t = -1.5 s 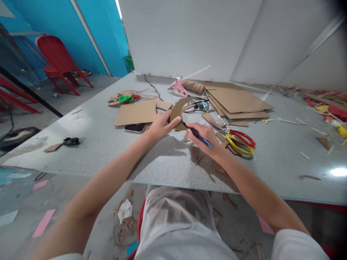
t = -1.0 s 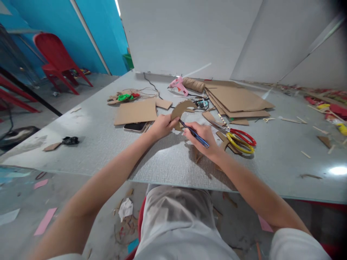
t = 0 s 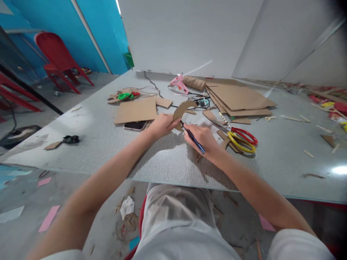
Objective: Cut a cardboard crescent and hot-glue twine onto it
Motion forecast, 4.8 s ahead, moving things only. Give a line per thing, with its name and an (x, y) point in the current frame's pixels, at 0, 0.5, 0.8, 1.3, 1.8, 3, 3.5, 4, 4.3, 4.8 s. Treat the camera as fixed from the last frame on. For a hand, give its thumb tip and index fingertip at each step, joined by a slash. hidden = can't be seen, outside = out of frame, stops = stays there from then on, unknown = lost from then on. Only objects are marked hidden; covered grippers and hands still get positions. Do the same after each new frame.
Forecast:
cardboard crescent: (179, 112) (179, 112) (179, 112) (177, 109) (178, 112) (175, 109) (168, 102) (176, 106) (181, 111) (183, 108)
blue utility knife: (194, 139) (193, 140) (193, 140) (193, 136) (191, 138) (190, 138) (202, 138) (203, 126) stops
left hand: (180, 120)/(173, 126) (180, 120)/(173, 126) (180, 119)/(173, 125) (178, 117)/(172, 124) (180, 118)/(174, 125) (180, 115)/(170, 123) (172, 110)/(163, 119) (180, 114)/(167, 129) (185, 119)/(170, 132) (187, 117)/(175, 132)
right hand: (187, 132)/(183, 133) (187, 132)/(184, 133) (187, 132)/(183, 133) (185, 129)/(181, 126) (185, 130)/(181, 129) (184, 130)/(180, 128) (191, 128)/(186, 126) (187, 124)/(192, 123) (185, 126)/(193, 123) (189, 123)/(199, 122)

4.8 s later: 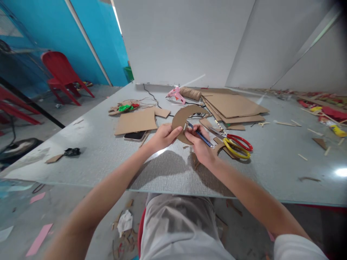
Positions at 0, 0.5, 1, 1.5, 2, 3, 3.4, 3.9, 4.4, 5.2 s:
cardboard crescent: (179, 118) (180, 117) (174, 115) (172, 123) (172, 124) (174, 123) (174, 124) (174, 123) (175, 124) (166, 117)
blue utility knife: (201, 136) (200, 134) (211, 126) (197, 141) (189, 149) (190, 152) (190, 151) (188, 150) (189, 150) (193, 142)
left hand: (183, 127)/(173, 141) (184, 126)/(174, 139) (177, 123)/(168, 137) (174, 129)/(165, 136) (175, 130)/(164, 136) (175, 130)/(167, 136) (176, 131)/(168, 136) (175, 130)/(168, 136) (175, 130)/(167, 136) (170, 124)/(160, 131)
right hand: (186, 132)/(195, 131) (188, 130)/(196, 131) (200, 122)/(208, 123) (185, 135)/(187, 136) (180, 144)/(180, 144) (182, 145)/(181, 147) (182, 143)/(181, 145) (181, 144)/(181, 146) (181, 142)/(180, 145) (186, 138)/(185, 138)

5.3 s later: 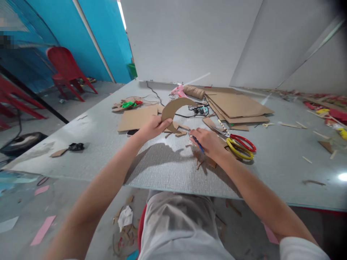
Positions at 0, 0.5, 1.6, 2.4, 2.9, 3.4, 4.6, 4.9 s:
cardboard crescent: (169, 112) (181, 120) (177, 115) (180, 124) (184, 129) (186, 127) (178, 109) (172, 99)
left hand: (172, 119)/(162, 129) (183, 130)/(173, 137) (187, 129)/(180, 135) (170, 112)/(168, 114) (159, 103)/(176, 110) (175, 121)/(175, 116) (163, 108)/(159, 107) (160, 103)/(155, 107)
right hand: (193, 137)/(190, 136) (182, 138)/(184, 133) (188, 134)/(189, 135) (195, 128)/(195, 126) (188, 134)/(188, 135) (189, 132)/(191, 133) (239, 149)/(241, 144) (239, 141)/(238, 136)

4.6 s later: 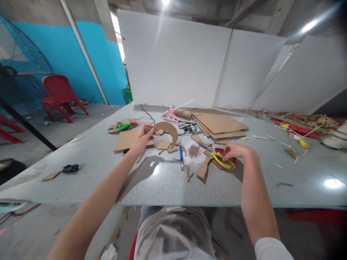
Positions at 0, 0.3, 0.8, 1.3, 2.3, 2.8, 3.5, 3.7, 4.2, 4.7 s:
cardboard crescent: (169, 129) (164, 121) (165, 120) (166, 122) (164, 125) (163, 124) (165, 128) stops
red and yellow scissors: (218, 155) (217, 150) (203, 140) (195, 141) (193, 143) stops
left hand: (156, 129)/(153, 128) (154, 124)/(150, 128) (152, 124)/(152, 128) (152, 126)/(153, 128) (149, 127)/(151, 129) stops
right hand: (223, 160)/(224, 156) (222, 153)/(221, 148) (196, 143)/(195, 136) (190, 146)/(192, 136) (189, 150)/(191, 139) (189, 147)/(193, 140) (188, 151)/(190, 141) stops

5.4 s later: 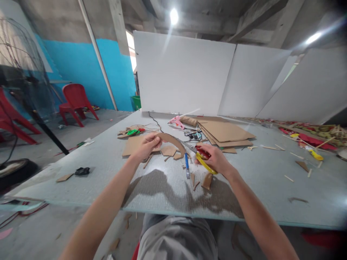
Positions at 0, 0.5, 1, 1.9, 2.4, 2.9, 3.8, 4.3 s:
cardboard crescent: (172, 139) (174, 142) (174, 142) (169, 130) (153, 124) (168, 136) (173, 136) (174, 137)
red and yellow scissors: (198, 155) (198, 155) (200, 151) (213, 140) (202, 147) (192, 156) (196, 153) (196, 154)
left hand: (159, 138)/(162, 141) (161, 139)/(165, 143) (162, 140)/(166, 144) (158, 130)/(158, 133) (158, 133)/(151, 132) (173, 144)/(168, 144) (177, 146)/(170, 152) (177, 147)/(170, 152)
right hand: (193, 161)/(196, 154) (193, 162)/(194, 152) (195, 158)/(198, 153) (206, 141)/(206, 145) (196, 149)/(199, 151) (188, 162)/(192, 158) (191, 158)/(194, 153) (190, 158)/(193, 151)

